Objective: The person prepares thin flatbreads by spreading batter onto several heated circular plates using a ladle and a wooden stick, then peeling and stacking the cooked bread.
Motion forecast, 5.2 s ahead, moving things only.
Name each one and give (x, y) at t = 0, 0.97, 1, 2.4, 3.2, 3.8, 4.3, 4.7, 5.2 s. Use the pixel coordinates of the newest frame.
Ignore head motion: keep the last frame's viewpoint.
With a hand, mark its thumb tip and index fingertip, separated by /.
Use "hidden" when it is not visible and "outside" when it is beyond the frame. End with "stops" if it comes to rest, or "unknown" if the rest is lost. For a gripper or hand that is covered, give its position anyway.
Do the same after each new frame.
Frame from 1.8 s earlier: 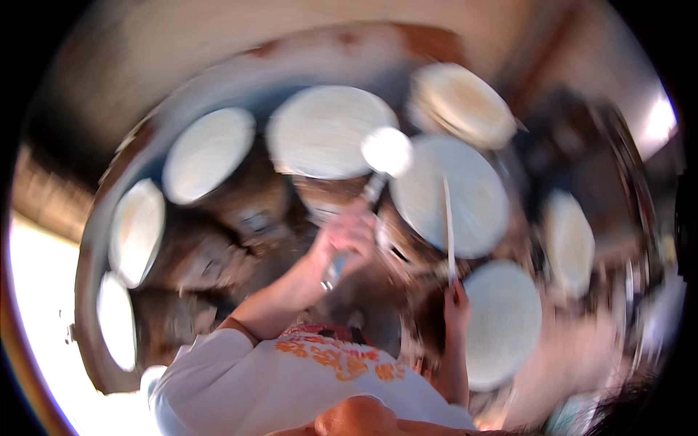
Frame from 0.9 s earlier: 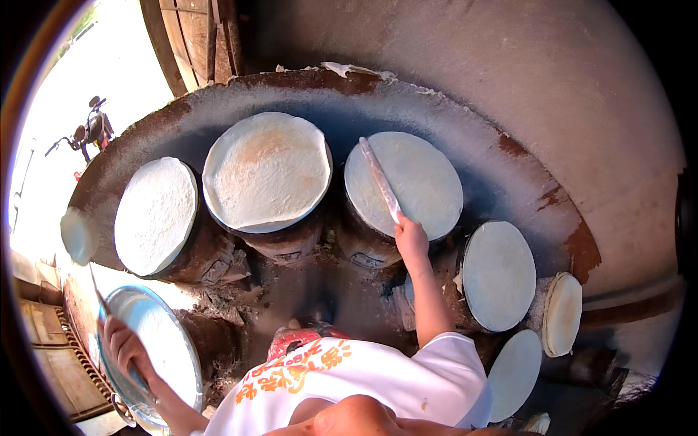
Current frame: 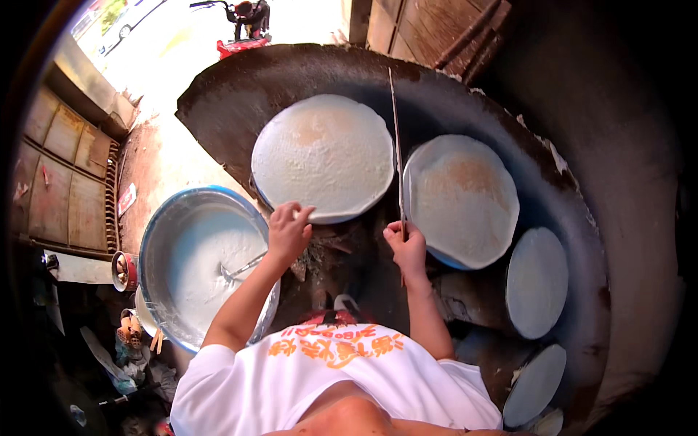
flat wooden stick: (398, 174) (431, 117) (426, 118) (562, 193) outside outside outside (529, 381) (565, 396)
thin round flatbread: (323, 158) (326, 144) (330, 146) (505, 191) (545, 396) outside stops
left hand: (305, 228)/(306, 210) (314, 185)/(316, 179) (316, 193)/(318, 188) (496, 212)/(503, 211) (585, 386)/(591, 385) outside (496, 419)/(503, 410) (385, 382)/(393, 367) (418, 351)/(426, 340)
right hand: (388, 233)/(393, 234) (408, 142)/(403, 155) (399, 148)/(403, 159) (537, 230)/(534, 236) (514, 427)/outside outside outside (496, 404)/(494, 406) (536, 407)/(537, 409)

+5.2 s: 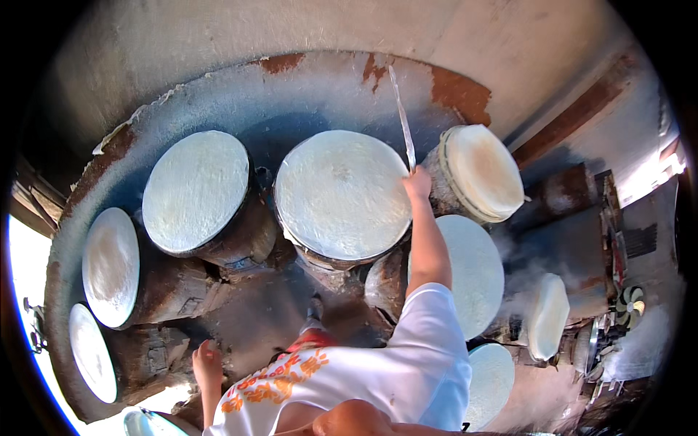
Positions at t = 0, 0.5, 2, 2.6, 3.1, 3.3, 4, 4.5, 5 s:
flat wooden stick: (405, 129) (373, 125) (485, 144) (539, 185) (523, 209) (531, 299) (528, 414) (499, 421) (549, 397)
thin round flatbread: (344, 194) (338, 195) (381, 167) (484, 163) (482, 172) stops
thin round flatbread: (487, 384) (487, 384) (487, 384) (487, 384) (487, 384) (487, 384) (487, 384) (484, 400) (494, 417)
left hand: (213, 353)/(205, 342) (292, 162)/(293, 151) (386, 89)/(375, 88) (460, 166)/(465, 166) (457, 191)/(468, 186) (475, 273)/(483, 270) (481, 340)/(481, 330) (494, 355)/(491, 351) (491, 388)/(489, 386)
right hand: (403, 176)/(409, 175) (399, 171)/(401, 167) (463, 169)/(474, 175) (507, 203)/(507, 202) (501, 244)/(499, 240) (493, 342)/(494, 336) (495, 429)/(493, 428) (492, 418)/(492, 419) (514, 417)/(517, 416)

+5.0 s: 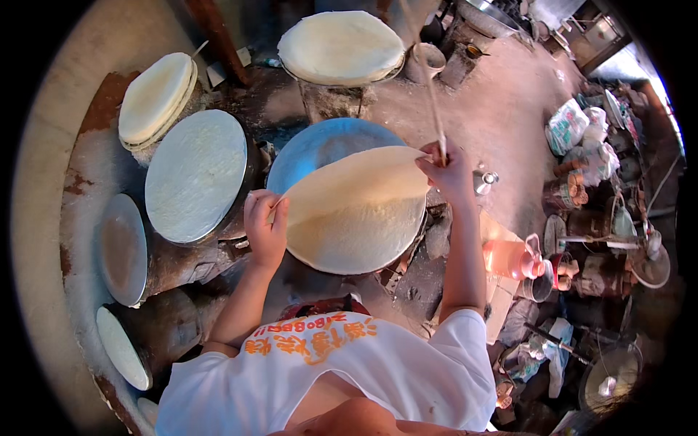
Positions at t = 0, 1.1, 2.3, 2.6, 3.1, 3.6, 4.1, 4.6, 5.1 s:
flat wooden stick: (430, 87) (421, 23) outside outside outside outside outside outside outside
thin round flatbread: (354, 209) (341, 27) hidden hidden hidden hidden hidden hidden hidden
left hand: (286, 201)/(281, 202) (285, 42)/(282, 39) outside outside outside outside outside outside outside
right hand: (420, 162)/(426, 155) (391, 58)/(386, 49) (237, 430)/(238, 431) outside outside outside outside outside outside

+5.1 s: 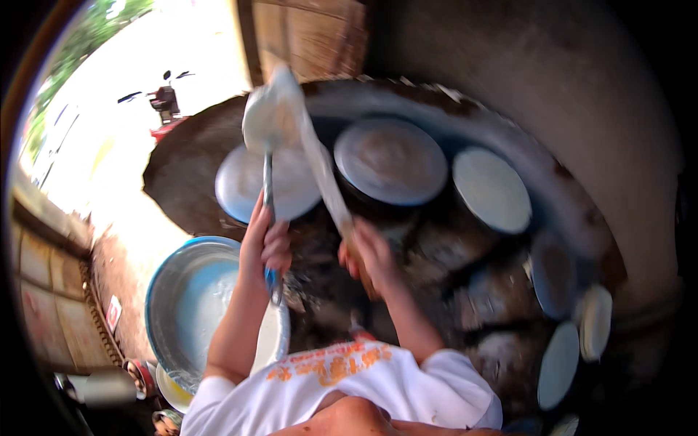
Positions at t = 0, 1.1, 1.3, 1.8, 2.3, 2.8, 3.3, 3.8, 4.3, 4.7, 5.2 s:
metal ladle: (268, 185) (410, 151) (397, 139) (371, 146) (356, 149) (367, 146) (353, 150) (354, 158) (368, 205) (386, 205) (353, 164)
flat wooden stick: (327, 185) (449, 186) (433, 176) (429, 173) (417, 160) (399, 151) (400, 160) (398, 141) (404, 164) (430, 174) (350, 197)
left hand: (269, 210)/(275, 192) (415, 156)/(408, 144) (398, 153)/(394, 138) (371, 159)/(371, 142) (354, 157)/(357, 154) (364, 159)/(369, 150) (368, 164)/(350, 153) (374, 169)/(347, 161) (382, 221)/(357, 208) (400, 225)/(377, 210) (346, 179)/(353, 162)
right hand: (351, 232)/(341, 220) (439, 225)/(443, 208) (434, 208)/(435, 195) (427, 211)/(429, 196) (435, 192)/(432, 180) (429, 180)/(420, 172) (434, 176)/(425, 170) (428, 159)/(418, 154) (442, 168)/(434, 165) (459, 184)/(452, 180) (352, 213)/(353, 206)

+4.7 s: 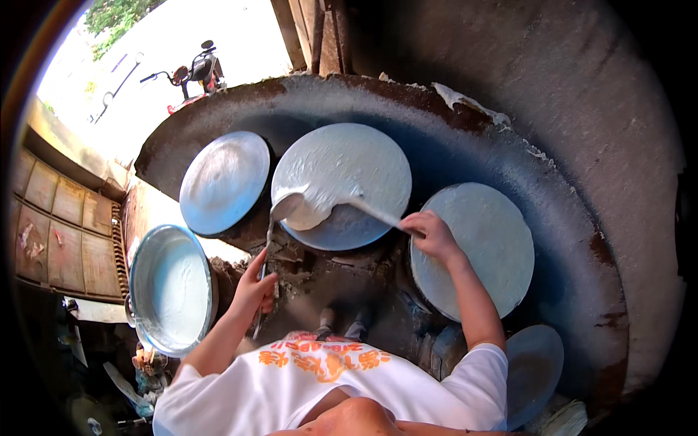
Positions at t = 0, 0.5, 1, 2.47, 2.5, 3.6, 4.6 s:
metal ladle: (267, 251) (206, 214) (183, 221) (288, 204) (287, 210) (224, 184) (188, 185)
flat wooden stick: (371, 211) (270, 222) (328, 231) (368, 258) (353, 255) (265, 205) (243, 169)
left hand: (278, 277)/(269, 250) (193, 230)/(206, 211) (177, 250)/(189, 221) (292, 205)/(281, 213) (292, 212)/(281, 222) (218, 188)/(213, 198) (191, 193)/(195, 183)
right hand: (414, 232)/(402, 225) (267, 239)/(274, 231) (310, 248)/(320, 241) (349, 293)/(357, 283) (341, 293)/(349, 283) (254, 240)/(262, 225) (251, 210)/(248, 198)

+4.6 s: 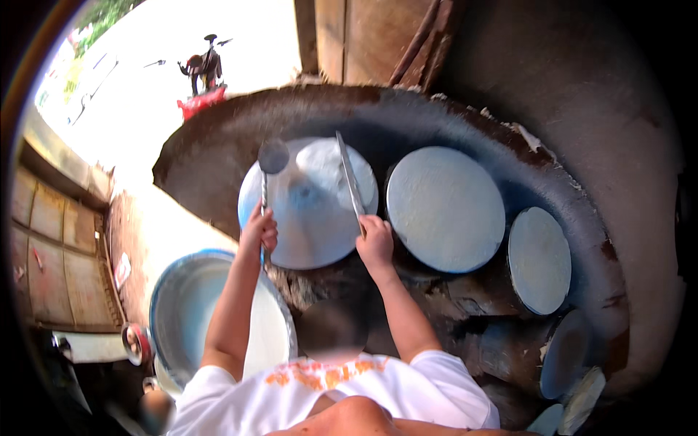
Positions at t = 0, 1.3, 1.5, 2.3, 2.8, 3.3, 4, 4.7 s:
metal ladle: (265, 198) (230, 250) (231, 236) (281, 288) (210, 282) (193, 318) (266, 273) (310, 219)
flat wooden stick: (351, 185) (308, 202) (299, 160) (324, 218) (286, 256) (312, 264) (353, 232) (367, 227)
left hand: (274, 210)/(272, 197) (253, 258)/(229, 247) (255, 246)/(226, 239) (301, 301)/(275, 287) (236, 311)/(211, 281) (221, 356)/(199, 318) (282, 314)/(262, 276) (311, 229)/(310, 211)
right hand: (363, 234)/(359, 219) (360, 205)/(347, 201) (339, 178)/(329, 178) (369, 209)/(358, 208) (307, 276)/(303, 265) (311, 284)/(315, 275) (362, 268)/(359, 258) (384, 261)/(385, 249)

